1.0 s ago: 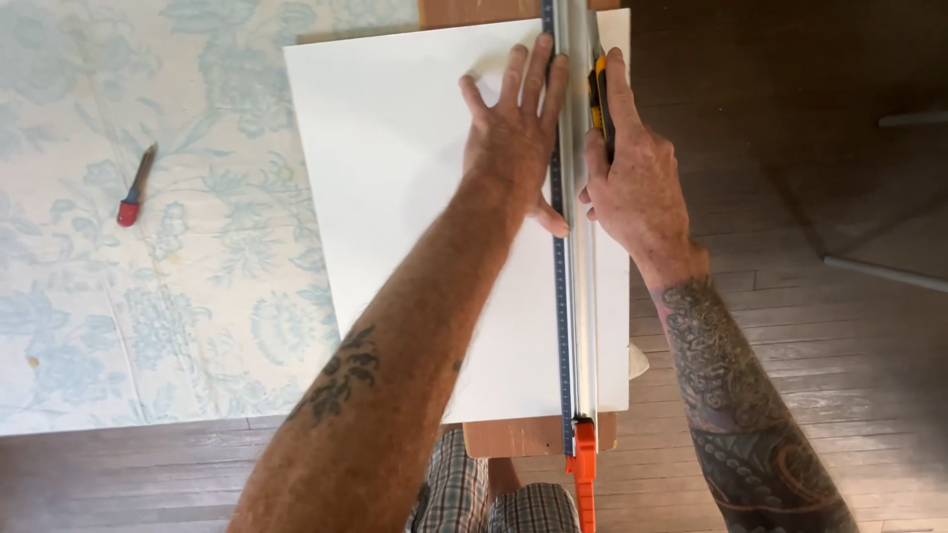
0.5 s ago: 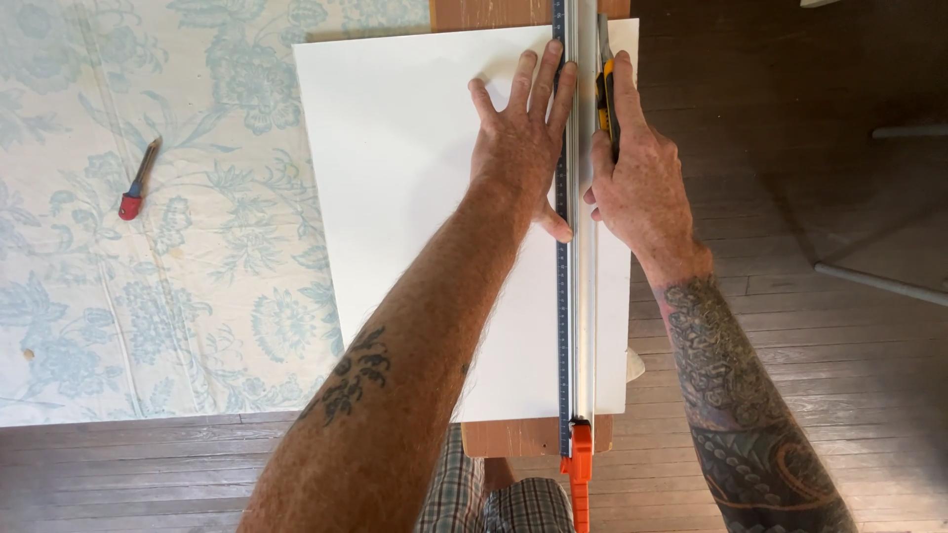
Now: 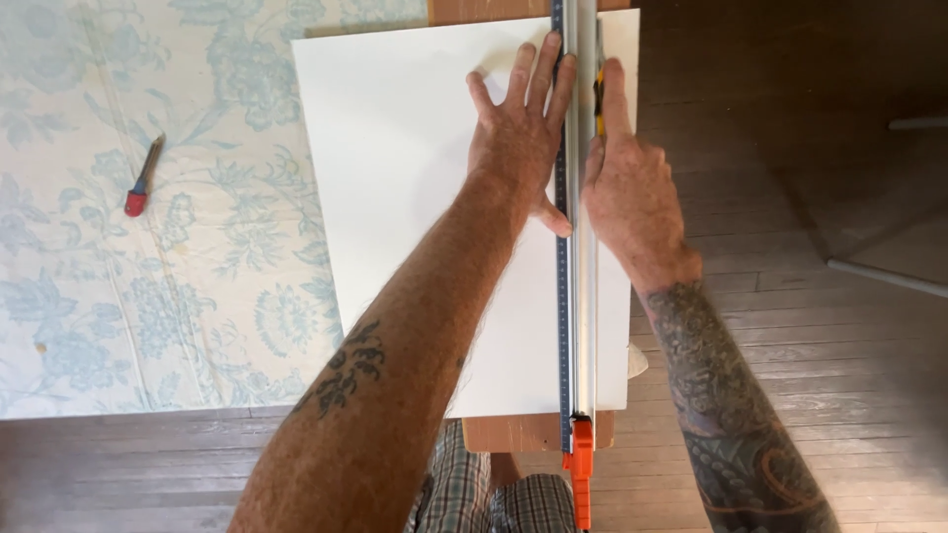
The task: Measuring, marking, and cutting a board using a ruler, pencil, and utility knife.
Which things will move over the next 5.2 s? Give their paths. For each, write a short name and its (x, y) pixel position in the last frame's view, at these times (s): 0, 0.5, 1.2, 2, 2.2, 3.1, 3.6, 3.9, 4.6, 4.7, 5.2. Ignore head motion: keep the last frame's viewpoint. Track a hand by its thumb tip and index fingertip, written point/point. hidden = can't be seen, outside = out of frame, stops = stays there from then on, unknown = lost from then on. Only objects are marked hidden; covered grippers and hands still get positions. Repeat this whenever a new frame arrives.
yellow and black utility knife: (600, 101) (599, 206) (598, 388) (642, 492) (647, 443) (605, 90) (597, 100) (596, 125) (596, 271) (596, 283) (594, 369)
left hand: (563, 241)/(567, 64) (563, 244)/(569, 65) (562, 243)/(565, 70) (563, 240)/(571, 75) (570, 299)/(579, 155) (572, 325)/(579, 170) (572, 322)/(578, 172) (573, 320)/(580, 173) (567, 319)/(580, 169) stops
right hand: (589, 144)/(614, 69) (592, 244)/(617, 178) (595, 425)/(610, 370) (631, 530)/(655, 467) (636, 474)/(669, 411) (605, 118)/(622, 42) (593, 121)/(607, 46) (594, 150)/(605, 81) (593, 300)/(609, 236) (591, 319)/(610, 255) (592, 401)/(608, 344)

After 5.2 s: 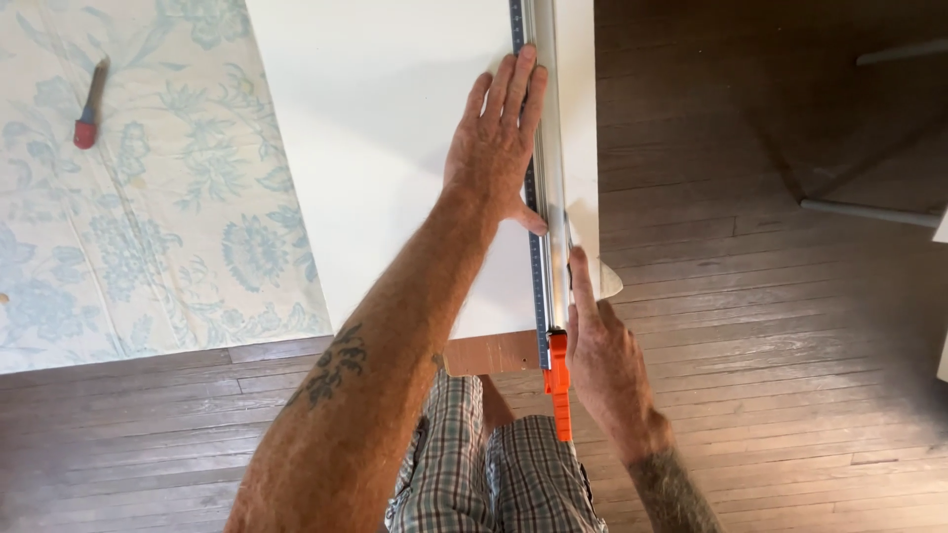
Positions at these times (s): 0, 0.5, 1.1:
yellow and black utility knife: (570, 278) (576, 395) outside
right hand: (571, 311)/(583, 252) (579, 433)/(585, 377) (567, 35)/outside

